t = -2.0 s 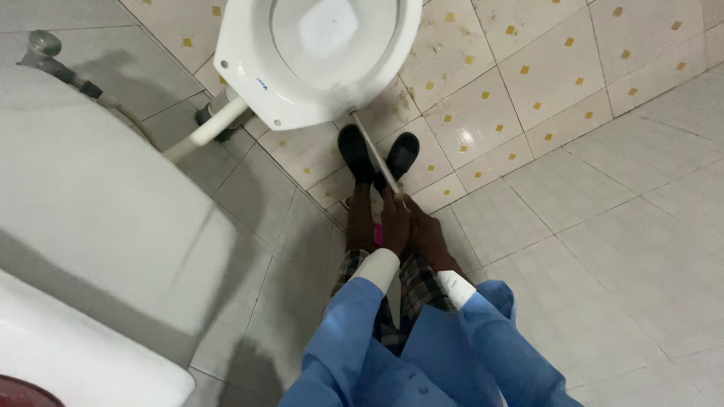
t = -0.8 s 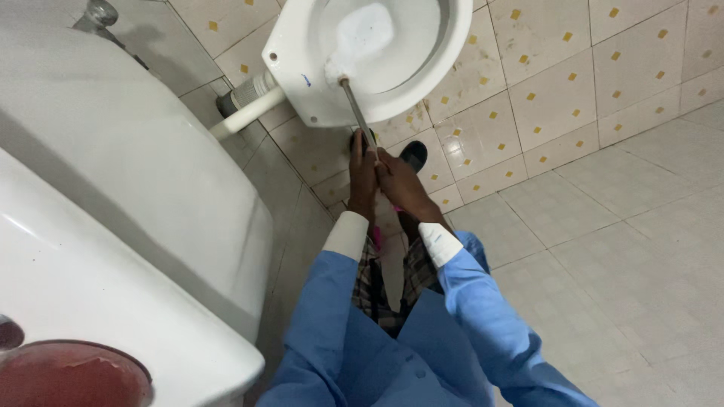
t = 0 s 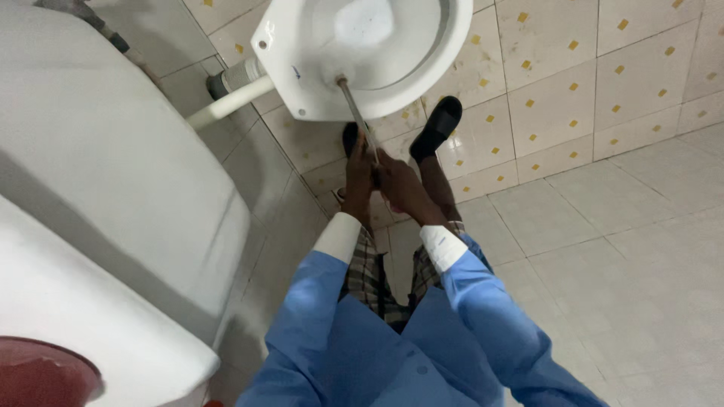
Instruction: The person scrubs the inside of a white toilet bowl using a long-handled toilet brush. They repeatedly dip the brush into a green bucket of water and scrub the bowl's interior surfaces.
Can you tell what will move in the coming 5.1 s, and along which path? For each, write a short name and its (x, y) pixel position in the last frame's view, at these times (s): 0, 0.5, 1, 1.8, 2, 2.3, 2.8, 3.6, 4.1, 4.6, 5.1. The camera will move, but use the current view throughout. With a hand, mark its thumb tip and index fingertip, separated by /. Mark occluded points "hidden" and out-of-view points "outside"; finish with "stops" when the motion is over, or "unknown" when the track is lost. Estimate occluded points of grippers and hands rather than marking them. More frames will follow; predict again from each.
toilet brush with pink grip: (363, 129) (463, 83) (425, 122) (438, 133) (446, 112) (434, 123) (445, 112) (455, 86) (467, 35) (480, 20) (491, 3)
left hand: (375, 149)/(365, 132) (464, 105)/(450, 94) (436, 140)/(419, 123) (442, 154)/(424, 141) (449, 142)/(451, 138) (438, 148)/(448, 147) (451, 128)/(461, 133) (464, 104)/(471, 92) (479, 53)/(484, 48) (491, 36)/(492, 27) (502, 14)/outside
right hand: (379, 164)/(377, 148) (484, 130)/(487, 100) (451, 153)/(440, 139) (464, 166)/(457, 144) (470, 153)/(463, 137) (456, 162)/(445, 153) (467, 147)/(457, 132) (480, 113)/(466, 101) (506, 45)/(487, 44) (520, 21)/(499, 24) outside/(511, 4)

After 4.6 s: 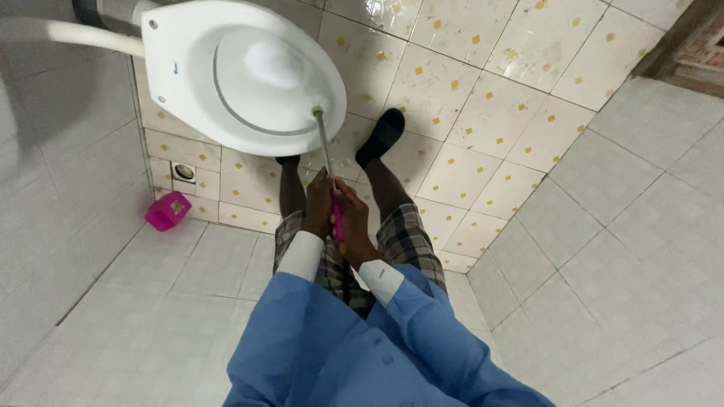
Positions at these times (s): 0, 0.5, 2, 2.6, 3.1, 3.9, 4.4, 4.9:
toilet brush with pink grip: (328, 162) (338, 159) (301, 98) (293, 96) (288, 70) (269, 51) (262, 60) (203, 70)
left hand: (331, 174)/(339, 167) (342, 168)/(347, 153) (319, 119)/(327, 113) (318, 114)/(321, 98) (316, 82)/(313, 73) (299, 57)/(295, 41) (287, 58)/(283, 47) (233, 54)/(235, 45)
right hand: (338, 187)/(333, 175) (351, 181)/(344, 171) (315, 129)/(312, 118) (314, 124)/(310, 112) (316, 84)/(308, 79) (304, 53)/(295, 52) (280, 61)/(278, 59) (188, 64)/(200, 69)

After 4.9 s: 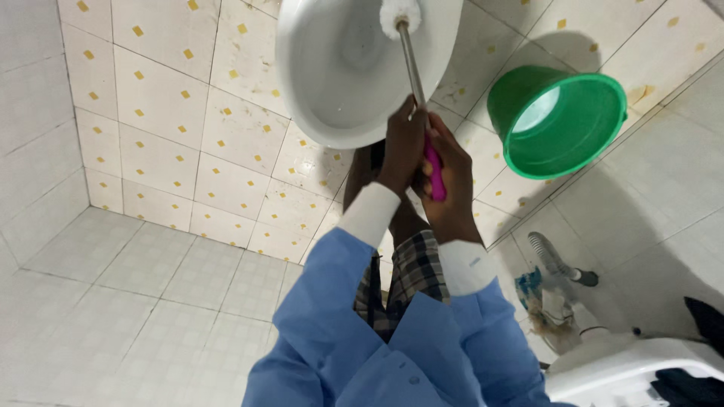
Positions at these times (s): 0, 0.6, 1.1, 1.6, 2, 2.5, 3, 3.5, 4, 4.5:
toilet brush with pink grip: (416, 86) (409, 71) (385, 57) (369, 47) (379, 49) outside outside (489, 13) (438, 11) (394, 19)
left hand: (418, 110)/(422, 104) (420, 86)/(421, 91) (400, 71)/(406, 77) (386, 66)/(393, 75) (392, 61)/(402, 62) (477, 48)/(459, 22) (461, 27)/(432, 13) (517, 61)/(487, 41) (463, 52)/(439, 32) (418, 57)/(400, 36)
right hand: (439, 132)/(425, 113) (435, 101)/(419, 89) (410, 79)/(393, 70) (391, 71)/(376, 66) (403, 66)/(385, 62) (499, 68)/(482, 38) (467, 53)/(446, 37) (528, 82)/(503, 82) (475, 83)/(456, 83) (414, 107)/(411, 81)

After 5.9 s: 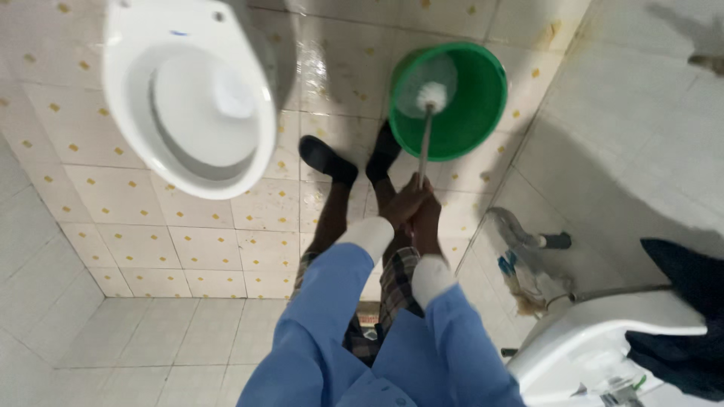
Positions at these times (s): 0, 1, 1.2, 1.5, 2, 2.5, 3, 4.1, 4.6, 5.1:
toilet brush with pink grip: (425, 150) (458, 118) (470, 110) (448, 119) (386, 134) (310, 116) (267, 75) (209, 79) (183, 57) (171, 67)
left hand: (434, 180)/(430, 174) (459, 142)/(455, 138) (470, 131)/(461, 126) (461, 150)/(454, 145) (404, 194)/(417, 204) (339, 145)/(361, 163) (303, 118)/(305, 110) (230, 117)/(254, 140) (223, 90)/(238, 102) (218, 107)/(242, 112)
right hand: (424, 187)/(411, 187) (471, 149)/(465, 143) (468, 137)/(460, 137) (452, 161)/(446, 154) (418, 217)/(416, 193) (321, 206)/(317, 174) (261, 175)/(262, 141) (211, 165)/(208, 138) (215, 161)/(208, 140) (234, 155)/(225, 140)

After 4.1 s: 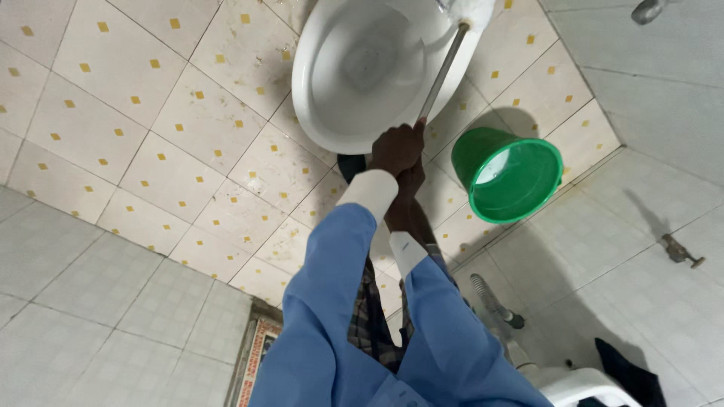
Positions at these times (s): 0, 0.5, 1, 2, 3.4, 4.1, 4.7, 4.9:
toilet brush with pink grip: (437, 88) (425, 63) (406, 63) (352, 122) (350, 221) (339, 201) (366, 203) (402, 203)
left hand: (420, 119)/(409, 144) (420, 98)/(411, 110) (412, 108)/(411, 119) (382, 148)/(390, 154) (373, 254)/(365, 243) (357, 226)/(359, 230) (384, 237)/(382, 231) (415, 241)/(411, 232)
right hand: (399, 147)/(401, 126) (403, 146)/(399, 127) (417, 148)/(409, 134) (403, 176)/(390, 164) (375, 278)/(373, 261) (364, 263)/(366, 243) (398, 263)/(395, 246) (419, 271)/(420, 254)

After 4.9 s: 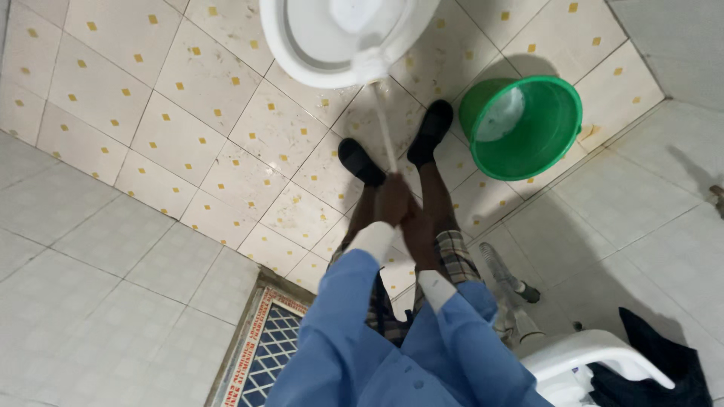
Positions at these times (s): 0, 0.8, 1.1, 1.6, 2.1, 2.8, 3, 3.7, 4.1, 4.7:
toilet brush with pink grip: (387, 138) (429, 75) (418, 112) (449, 94) (483, 36) outside (455, 40) (417, 61) (367, 101) (345, 101)
left hand: (403, 183)/(400, 174) (441, 129)/(436, 125) (441, 154)/(440, 156) (472, 127)/(477, 139) (500, 85)/(495, 93) (499, 29)/(494, 49) (469, 88)/(469, 92) (446, 103)/(439, 94) (394, 127)/(411, 141) (382, 128)/(390, 135)
right hand: (404, 211)/(405, 193) (465, 150)/(462, 133) (473, 168)/(466, 146) (504, 159)/(496, 138) (525, 106)/(518, 94) (506, 79)/(504, 62) (471, 127)/(472, 114) (436, 98)/(435, 127) (403, 149)/(396, 152) (363, 143)/(358, 129)

